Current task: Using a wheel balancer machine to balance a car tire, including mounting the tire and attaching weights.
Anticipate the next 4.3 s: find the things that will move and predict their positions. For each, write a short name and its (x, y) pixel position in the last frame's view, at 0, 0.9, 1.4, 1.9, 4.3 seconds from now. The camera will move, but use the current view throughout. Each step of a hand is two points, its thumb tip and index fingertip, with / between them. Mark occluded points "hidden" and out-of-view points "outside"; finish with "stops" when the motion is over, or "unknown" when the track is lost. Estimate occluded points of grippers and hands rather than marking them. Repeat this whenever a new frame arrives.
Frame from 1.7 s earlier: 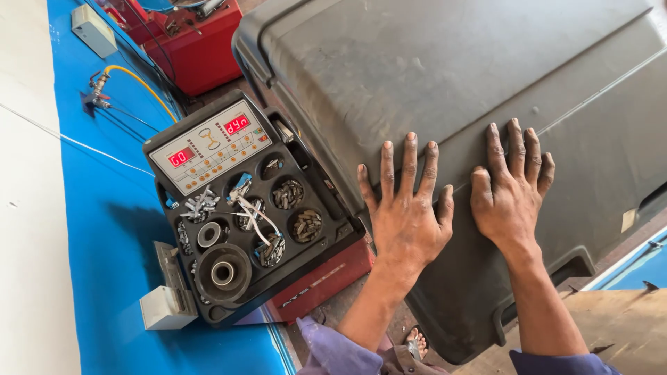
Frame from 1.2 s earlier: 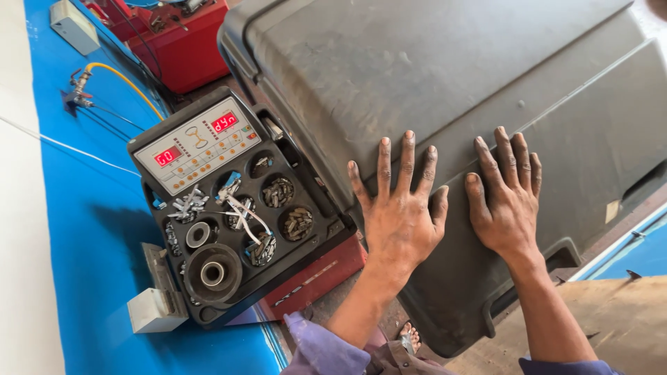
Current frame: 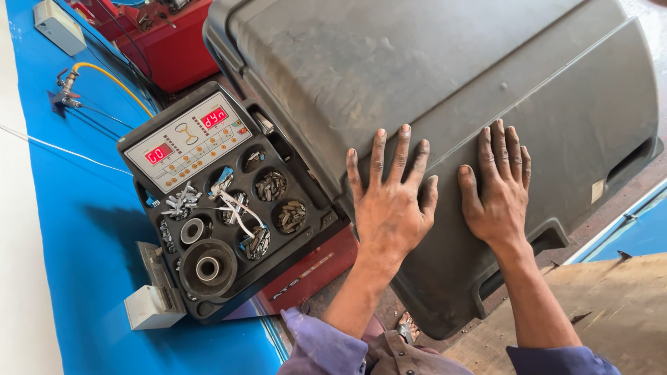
large gray plastic wheel guard hood: (434, 112) (434, 112) (434, 112) (414, 128) hidden
left hand: (433, 178)/(427, 138) (432, 177)/(431, 130) (432, 187)/(421, 150) (445, 205)/(429, 161) (368, 113)/(349, 141)
right hand: (466, 168)/(502, 130) (468, 170)/(506, 130) (471, 209)/(480, 170) (504, 280)/(517, 239) unknown

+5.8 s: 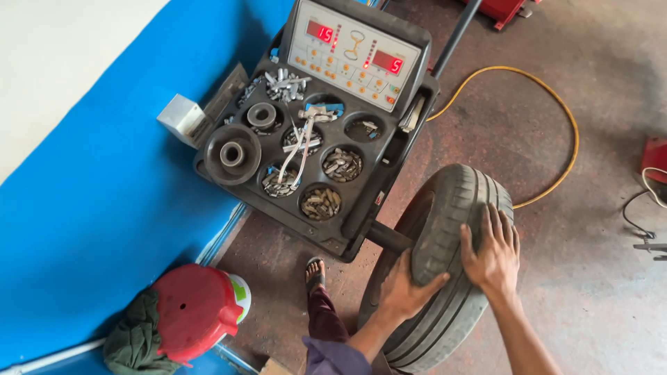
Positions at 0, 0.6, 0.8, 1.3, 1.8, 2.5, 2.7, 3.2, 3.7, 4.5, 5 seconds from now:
car tire on steel rim: (438, 269) (437, 264) (436, 259) (439, 253) (438, 235) (448, 238) (442, 230) stops
metal wheel weight pliers: (303, 141) (303, 141) (303, 141) (310, 135) (403, 175) (470, 188) (476, 171) (466, 167) (425, 155) (435, 180) (434, 184)
small clip-on wheel weight: hidden hidden hidden hidden hidden (336, 206) (403, 210) (438, 213) stops
left hand: (448, 282)/(405, 249) (459, 248)/(414, 229) (452, 246)/(416, 227) (311, 168)/(290, 141) (384, 224)/(370, 190) (342, 210)/(341, 206) (400, 211)/(401, 212) (436, 214)/(437, 215) stops
right hand: (466, 228)/(490, 206) (478, 204)/(495, 189) (480, 200)/(494, 186) (469, 196)/(486, 176) (399, 187)/(396, 182) (473, 202)/(468, 198) (480, 184)/(473, 180) (470, 181)/(464, 178) (448, 170)/(435, 154) (466, 180)/(458, 176) (455, 179)/(446, 180)

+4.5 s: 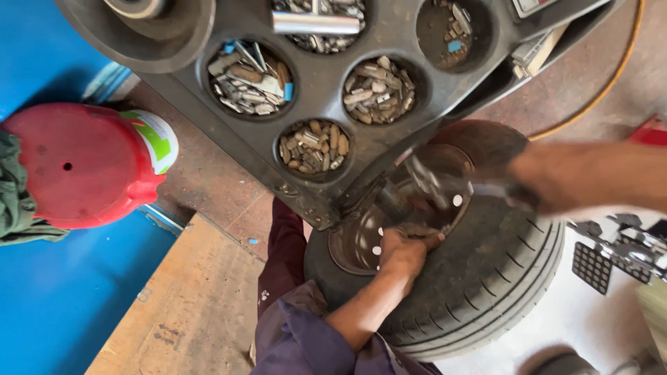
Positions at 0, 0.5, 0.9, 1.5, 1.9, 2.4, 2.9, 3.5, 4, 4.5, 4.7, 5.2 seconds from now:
car tire on steel rim: (436, 240) (436, 240) (436, 240) (436, 240) (436, 240) (452, 266) (457, 262) (453, 257) (448, 255) (450, 252) (451, 253) (451, 259)
metal wheel weight pliers: (477, 189) (479, 212) (474, 191) (472, 228) (465, 237) (596, 264) (595, 287) (595, 279) (586, 277) (589, 276) (591, 277) (587, 282)
left hand: (441, 237)/(440, 234) (442, 237)/(441, 234) (440, 240)/(440, 237) (420, 254)/(420, 251) (411, 264)/(406, 259) (327, 140)/(330, 131) (302, 171)/(303, 145) (294, 187)/(291, 154) (313, 193)/(299, 162) (315, 201)/(296, 167) (306, 186)/(308, 157) (291, 165)/(315, 160)
right hand: (523, 212)/(511, 194) (516, 218)/(496, 201) (514, 213)/(476, 180) (530, 235)/(481, 201) (533, 260)/(483, 230) (562, 303)/(580, 306) (553, 317)/(566, 334) (551, 321)/(562, 329) (545, 318)/(555, 326) stops

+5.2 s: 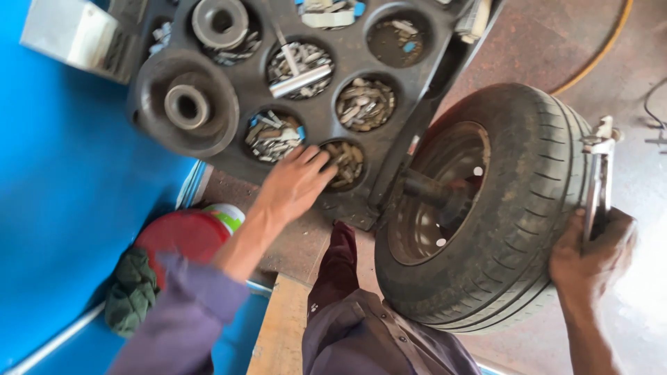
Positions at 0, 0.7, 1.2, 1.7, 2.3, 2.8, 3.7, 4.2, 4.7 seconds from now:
left hand: (317, 182)/(333, 171) (368, 130)/(356, 100) (362, 157)/(367, 130) (356, 146)/(351, 129) (362, 143)/(374, 122) (351, 157)/(356, 136) (374, 134)/(380, 111) (354, 155)/(365, 130) (355, 97)/(363, 78)

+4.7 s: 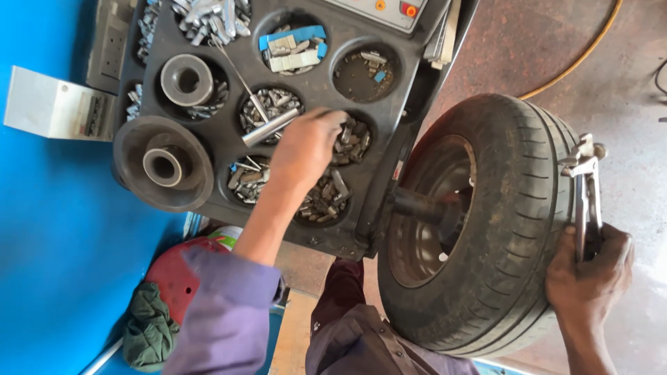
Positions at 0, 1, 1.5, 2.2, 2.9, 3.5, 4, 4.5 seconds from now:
car tire on steel rim: (480, 223) (479, 229) (490, 249) (484, 249) (488, 253) (484, 250) (484, 247) (490, 244)
metal wheel weight pliers: (587, 198) (584, 196) (575, 200) (574, 197) (571, 197) (570, 196) (569, 194) (564, 194)
left hand: (334, 134)/(340, 115) (343, 165)/(341, 153) (341, 165)/(341, 160) (342, 172)/(338, 157) (342, 167)/(340, 163) (332, 178)/(332, 167) (339, 170)/(337, 160) (334, 159)/(335, 161)
right hand: (569, 240)/(589, 249) (568, 235)/(588, 244) (566, 239)/(591, 240) (564, 238)/(588, 238) (563, 239)/(587, 239) (561, 238)/(585, 239) (560, 235)/(582, 238) (559, 235)/(583, 233)

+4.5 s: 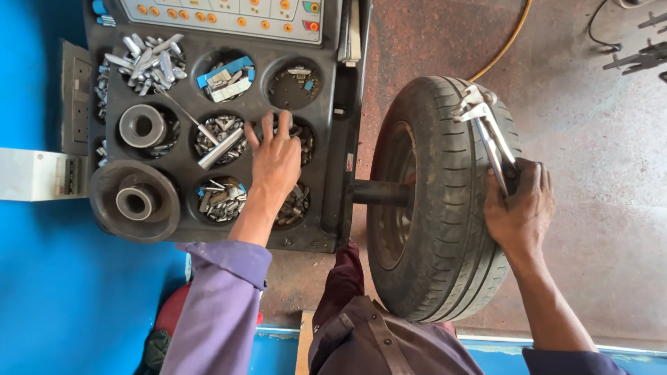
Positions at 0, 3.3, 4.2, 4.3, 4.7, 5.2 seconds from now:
car tire on steel rim: (443, 198) (490, 235) stops
metal wheel weight pliers: (490, 136) hidden (506, 276) (512, 271) (530, 252) (522, 233)
small clip-on wheel weight: hidden hidden (545, 323) (552, 318) (557, 281) (555, 262)
left hand: (290, 153)/(292, 155) (566, 301)/(563, 292) (546, 330)/(546, 316) (554, 324)/(553, 309) (560, 286)/(558, 273) (548, 270)/(546, 258)

